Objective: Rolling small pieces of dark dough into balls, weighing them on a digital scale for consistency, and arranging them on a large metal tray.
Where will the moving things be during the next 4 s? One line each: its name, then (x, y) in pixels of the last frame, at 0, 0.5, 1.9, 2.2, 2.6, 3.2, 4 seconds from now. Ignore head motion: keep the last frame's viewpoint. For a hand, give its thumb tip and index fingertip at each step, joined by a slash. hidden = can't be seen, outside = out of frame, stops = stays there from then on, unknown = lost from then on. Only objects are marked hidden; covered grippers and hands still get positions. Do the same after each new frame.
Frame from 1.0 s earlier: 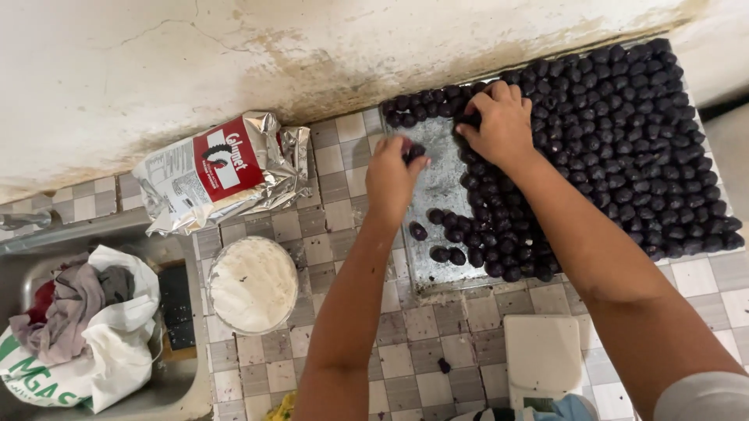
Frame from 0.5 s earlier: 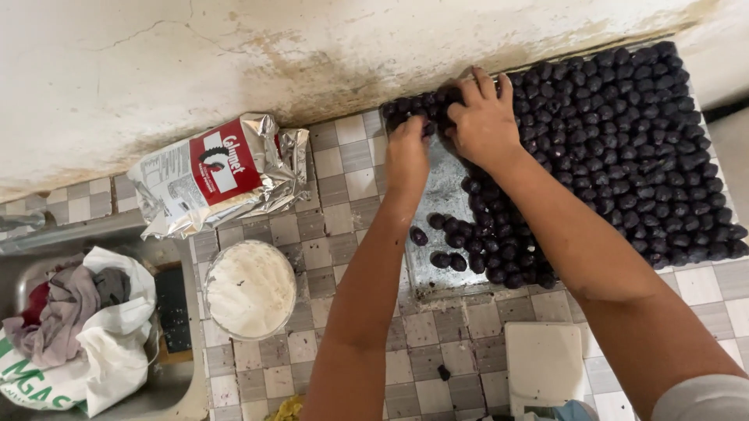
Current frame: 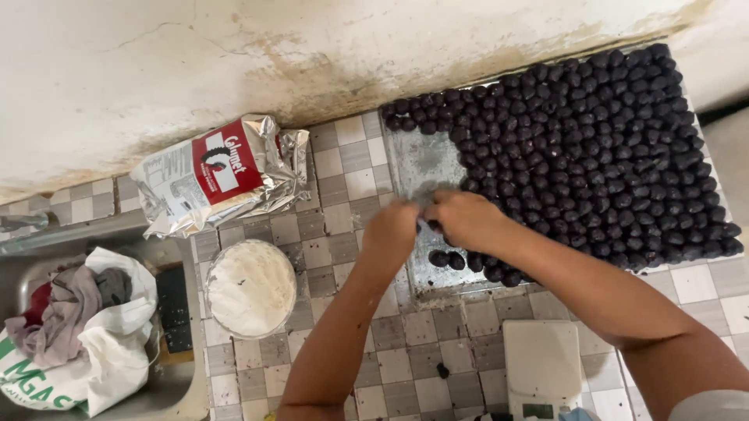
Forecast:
dark dough ball: (417, 228) (386, 140) hidden hidden hidden hidden hidden
dark dough ball: (438, 257) (438, 257) (422, 141) (420, 143) (420, 143) hidden hidden
dark dough ball: (456, 261) (456, 261) (456, 261) (456, 261) (435, 211) (403, 140) hidden
dark dough ball: (453, 235) (453, 235) (453, 235) (446, 232) (440, 175) hidden hidden
dark dough ball: (475, 261) (475, 261) (475, 261) (475, 261) (475, 261) (475, 261) (445, 238)
left hand: (411, 222)/(413, 218) (386, 148)/(379, 130) (422, 151)/(418, 139) (424, 201)/(417, 193) (466, 272)/(461, 252) (399, 148)/(396, 132) (447, 251)/(442, 238)
right hand: (437, 223)/(431, 217) (414, 131)/(412, 129) (448, 139)/(447, 130) (445, 237)/(438, 216) (439, 181)/(438, 161) (423, 156)/(419, 135) (473, 205)/(464, 183)

